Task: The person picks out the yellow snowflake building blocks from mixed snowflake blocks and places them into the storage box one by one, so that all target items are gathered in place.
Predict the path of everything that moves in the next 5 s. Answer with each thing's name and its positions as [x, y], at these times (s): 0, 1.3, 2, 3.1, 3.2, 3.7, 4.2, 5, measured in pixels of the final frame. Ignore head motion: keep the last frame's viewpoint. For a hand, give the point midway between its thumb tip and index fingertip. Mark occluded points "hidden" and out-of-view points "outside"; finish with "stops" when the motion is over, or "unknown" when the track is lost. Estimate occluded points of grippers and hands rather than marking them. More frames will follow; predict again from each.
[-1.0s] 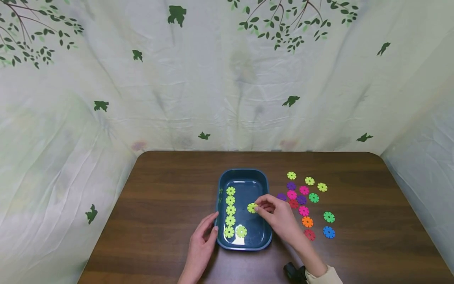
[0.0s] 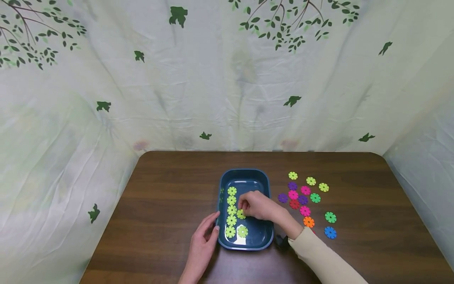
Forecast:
right hand: [235, 211] [234, 216] [227, 202] [271, 195] [277, 195] [301, 190] [314, 185] [316, 186]

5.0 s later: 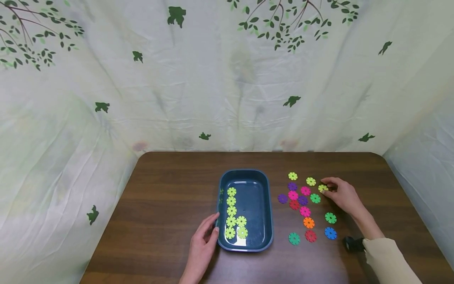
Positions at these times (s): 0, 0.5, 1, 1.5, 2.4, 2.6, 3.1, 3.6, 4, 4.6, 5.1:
yellow snowflake block: [323, 189] [324, 189] [323, 190] [324, 194] [324, 194] [324, 193] [323, 195] [316, 195] [305, 196] [289, 195] [277, 195]
right hand: [316, 186] [316, 189] [315, 190] [315, 194] [317, 196] [317, 196] [318, 194] [311, 194] [301, 195] [284, 194] [272, 194]

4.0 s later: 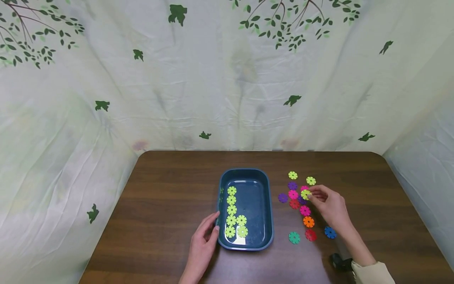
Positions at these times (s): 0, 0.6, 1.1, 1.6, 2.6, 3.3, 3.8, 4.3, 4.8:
yellow snowflake block: [306, 195] [290, 194] [278, 194] [264, 195] [240, 204] [241, 207] stops
right hand: [301, 194] [285, 193] [273, 193] [259, 194] [233, 202] [233, 204] [233, 206] [232, 203] [228, 194]

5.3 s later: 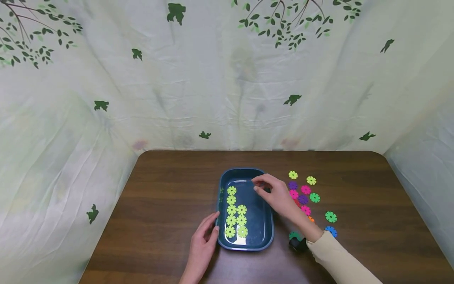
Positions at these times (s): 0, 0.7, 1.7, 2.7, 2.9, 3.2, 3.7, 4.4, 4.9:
yellow snowflake block: [311, 180] hidden [311, 180] [311, 185] [310, 185] [306, 186] [296, 187] [277, 187] [263, 189]
right hand: [247, 185] [286, 178] [303, 179] [305, 184] [304, 185] [300, 184] [290, 186] [272, 185] [259, 188]

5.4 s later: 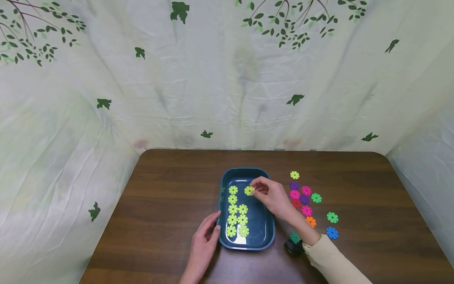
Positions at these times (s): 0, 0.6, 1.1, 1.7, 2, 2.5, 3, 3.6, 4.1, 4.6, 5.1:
yellow snowflake block: [249, 191] [244, 194] [243, 196] [242, 198] stops
right hand: [244, 190] [237, 192] [235, 193] [234, 195] [235, 196] [235, 196] [232, 187] [252, 181] [275, 175] [287, 173] [287, 174]

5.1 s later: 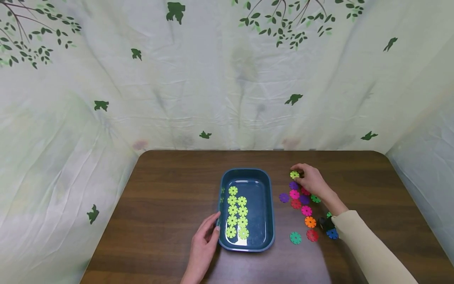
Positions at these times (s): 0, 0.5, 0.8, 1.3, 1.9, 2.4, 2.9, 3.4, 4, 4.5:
yellow snowflake block: [294, 174] [296, 175] [295, 177] [292, 180] [284, 180] [272, 182] [255, 184] [244, 186] [243, 188] [241, 190]
right hand: [286, 174] [287, 175] [288, 176] [286, 178] [279, 179] [268, 180] [250, 183] [238, 185] [236, 185] [235, 187]

